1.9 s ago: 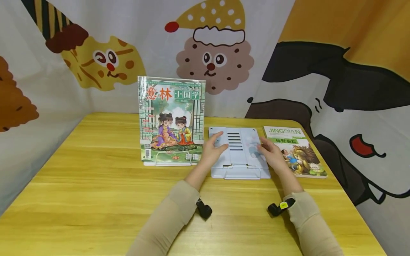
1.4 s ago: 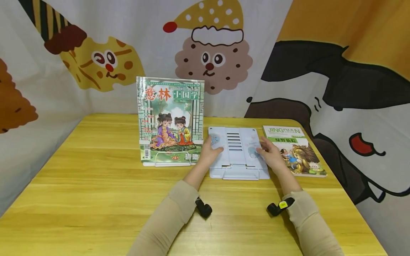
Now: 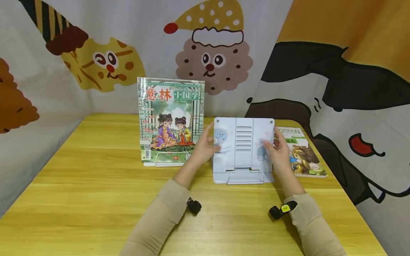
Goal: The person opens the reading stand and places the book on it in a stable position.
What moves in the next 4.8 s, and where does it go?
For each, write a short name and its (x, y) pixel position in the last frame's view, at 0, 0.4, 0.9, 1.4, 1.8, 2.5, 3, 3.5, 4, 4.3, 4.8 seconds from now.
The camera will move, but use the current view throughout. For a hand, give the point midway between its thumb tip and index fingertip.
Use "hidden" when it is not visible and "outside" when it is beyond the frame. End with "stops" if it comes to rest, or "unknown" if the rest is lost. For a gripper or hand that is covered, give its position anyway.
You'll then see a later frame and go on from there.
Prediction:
light blue folding reading stand: (243, 149) (246, 151) (245, 157) (247, 163) (250, 165) (253, 162) (252, 157) (251, 153) (252, 153) (252, 153) (249, 153)
left hand: (219, 134) (221, 132) (223, 142) (232, 161) (243, 166) (247, 163) (228, 166) (225, 170) stops
right hand: (272, 133) (277, 127) (269, 127) (266, 129) (265, 129) (264, 124) (261, 119) (258, 117) (255, 119) (254, 119) (250, 120)

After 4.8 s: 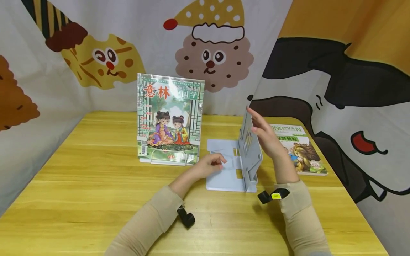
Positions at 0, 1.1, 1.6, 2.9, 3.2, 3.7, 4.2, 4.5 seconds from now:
light blue folding reading stand: (249, 151) (243, 159) (240, 159) (243, 158) (246, 155) (243, 149) (240, 146) (240, 141)
left hand: (225, 167) (226, 167) (227, 167) (235, 155) (235, 149) (220, 132) (217, 119) (218, 117)
right hand: (250, 118) (229, 124) (227, 125) (236, 114) (248, 114) (261, 120) (268, 125) (268, 122)

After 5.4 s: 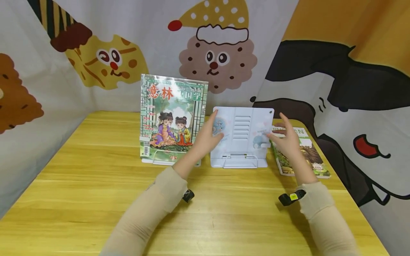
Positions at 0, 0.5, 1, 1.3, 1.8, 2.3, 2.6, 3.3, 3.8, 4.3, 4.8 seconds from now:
green and white JINGDIAN storybook: (302, 151) (302, 151) (296, 150) (296, 151) (297, 151) (300, 158) (299, 162) (305, 161) (308, 162) (306, 158) (295, 143)
left hand: (221, 121) (247, 140) (278, 164) (283, 164) (288, 163) (285, 165) (282, 166) (286, 168) (289, 170) (282, 167) (264, 145)
right hand: (276, 123) (300, 140) (314, 150) (318, 152) (318, 154) (323, 159) (325, 162) (334, 165) (332, 163) (336, 159) (330, 140)

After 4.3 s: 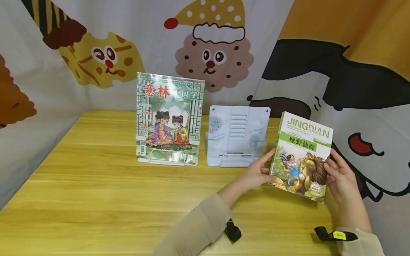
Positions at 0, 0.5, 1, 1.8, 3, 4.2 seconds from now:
green and white JINGDIAN storybook: (302, 156) (290, 142) (269, 115) (250, 101) (243, 121) hidden
left hand: (278, 165) (261, 143) (241, 110) (224, 96) (221, 113) unknown
right hand: (330, 157) (325, 139) (305, 109) (281, 94) (269, 114) unknown

